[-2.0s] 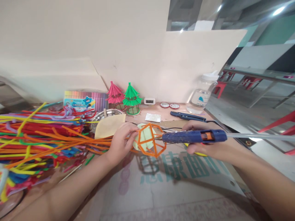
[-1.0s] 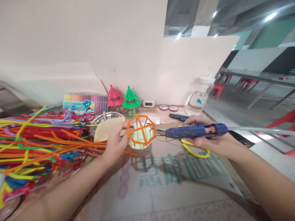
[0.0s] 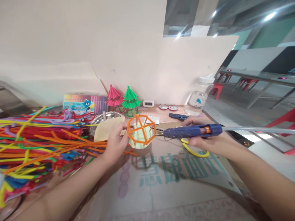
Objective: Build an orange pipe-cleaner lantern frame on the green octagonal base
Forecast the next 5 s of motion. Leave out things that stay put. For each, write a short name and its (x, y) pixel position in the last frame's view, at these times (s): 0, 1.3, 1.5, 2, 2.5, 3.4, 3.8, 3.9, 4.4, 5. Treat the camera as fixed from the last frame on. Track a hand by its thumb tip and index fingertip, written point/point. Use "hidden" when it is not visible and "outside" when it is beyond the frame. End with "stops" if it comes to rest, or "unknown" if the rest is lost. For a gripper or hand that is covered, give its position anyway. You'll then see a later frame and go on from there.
orange pipe-cleaner lantern frame on green base: (141, 131) (139, 129) (144, 135) (149, 140) (149, 140) (151, 142) (154, 147) stops
blue hot glue gun: (192, 131) (189, 130) (194, 127) (188, 133) (185, 135) (190, 130) (184, 138) (184, 138) (182, 139) (182, 141)
left hand: (131, 130)/(133, 130) (131, 128)/(133, 128) (134, 132)/(136, 131) (138, 135)/(139, 136) (138, 135)/(139, 137) (138, 137)/(140, 138) (141, 140)/(143, 141) stops
right hand: (183, 141)/(183, 132) (183, 139)/(183, 133) (191, 137)/(182, 139) (180, 142)/(183, 135) (179, 144)/(182, 136) (183, 140)/(183, 137) (175, 149)/(180, 140) (174, 149)/(179, 140) (173, 149)/(180, 140) (175, 151)/(179, 140)

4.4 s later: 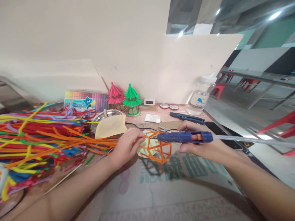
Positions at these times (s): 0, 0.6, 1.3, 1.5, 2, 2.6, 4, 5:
orange pipe-cleaner lantern frame on green base: (154, 145) (154, 146) (160, 147) (164, 149) (163, 148) (163, 148) (164, 145) (170, 147)
blue hot glue gun: (184, 137) (184, 139) (164, 105) (157, 113) (161, 112) stops
short orange pipe-cleaner piece: hidden hidden (142, 139) (142, 139) (143, 140) (176, 132) (167, 132) (169, 140)
left hand: (142, 139)/(144, 139) (142, 139)/(144, 140) (149, 147)/(150, 148) (151, 151)/(151, 151) (142, 140)/(141, 143) (164, 130)/(161, 130) (153, 137)/(156, 142) (158, 140)/(162, 149)
right hand: (174, 147)/(181, 139) (176, 149)/(180, 139) (163, 111)/(164, 111) (158, 115)/(159, 114) (173, 121)/(171, 119) (190, 126)/(183, 113) (178, 131)/(178, 135) (180, 140)/(180, 143)

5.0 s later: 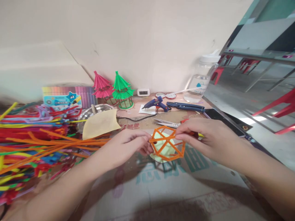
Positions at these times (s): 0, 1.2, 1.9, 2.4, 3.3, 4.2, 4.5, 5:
orange pipe-cleaner lantern frame on green base: (166, 144) (166, 144) (166, 144) (165, 143) (166, 146) (165, 147) (165, 147) (164, 136)
short orange pipe-cleaner piece: (164, 139) (168, 140) (168, 140) (167, 139) (169, 143) (172, 150) (171, 151) (168, 133)
left hand: (151, 138)/(157, 149) (152, 140)/(157, 147) (152, 140)/(155, 148) (153, 139)/(156, 146) (151, 139)/(155, 133) (159, 154)/(162, 161) (158, 153)/(160, 160) (136, 124)/(138, 131)
right hand: (177, 136)/(177, 139) (192, 142)/(190, 146) (192, 145)/(189, 148) (190, 143)/(190, 146) (173, 137)/(169, 141) (174, 139)/(170, 141) (175, 139)/(169, 141) (173, 133)/(173, 140)

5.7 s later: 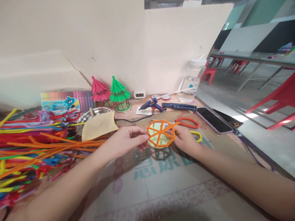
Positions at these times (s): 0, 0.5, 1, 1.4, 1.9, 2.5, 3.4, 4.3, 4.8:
orange pipe-cleaner lantern frame on green base: (160, 134) (162, 132) (163, 136) (162, 135) (161, 135) (163, 137) (161, 135) (165, 141) (164, 142)
short orange pipe-cleaner piece: (164, 130) (166, 129) (165, 133) (164, 133) (164, 132) (165, 134) (164, 129) (168, 126) (169, 127)
left hand: (151, 136)/(149, 142) (146, 136)/(147, 134) unknown
right hand: (168, 131)/(170, 138) (169, 129)/(171, 136) (168, 131)/(169, 137) (168, 131)/(167, 136) (167, 130)/(167, 136) (170, 131)/(165, 134) (166, 128)/(167, 134) (170, 128)/(167, 131) (170, 128)/(169, 131)

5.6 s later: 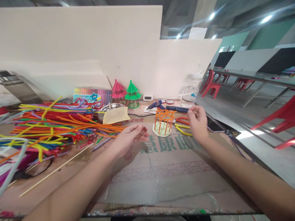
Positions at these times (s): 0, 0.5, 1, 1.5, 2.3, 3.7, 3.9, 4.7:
left hand: (146, 125)/(146, 130) (155, 133)/(154, 134) (156, 139)/(156, 124) (154, 138)/(155, 139) (151, 136)/(152, 138) (159, 138)/(158, 143) (158, 138)/(157, 143) (162, 138)/(161, 143)

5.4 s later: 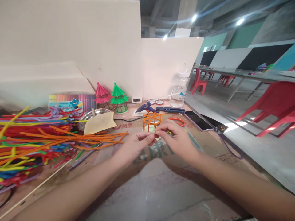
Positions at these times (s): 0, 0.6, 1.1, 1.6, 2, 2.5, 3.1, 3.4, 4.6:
orange pipe-cleaner lantern frame on green base: (152, 125) (152, 125) (152, 125) (151, 127) (151, 127) (150, 126) (151, 125) (150, 125) (147, 134)
short orange pipe-cleaner piece: (154, 116) (154, 116) (154, 116) (153, 117) (154, 117) (151, 117) (152, 118) (152, 119) (149, 136)
left hand: (158, 136)/(157, 142) (157, 139)/(158, 143) (155, 140)/(154, 142) (148, 131)/(147, 141) (141, 127)/(141, 126) (142, 129)/(140, 130) (141, 129)/(138, 129) (139, 128)/(137, 127) (141, 129)/(140, 124)
right hand: (157, 131)/(156, 135) (157, 136)/(157, 140) (154, 141)/(149, 139) (158, 138)/(162, 148) (193, 152)/(191, 164) (157, 129)/(157, 125) (157, 131)/(159, 125) (156, 131)/(158, 124) (158, 138)/(156, 131)

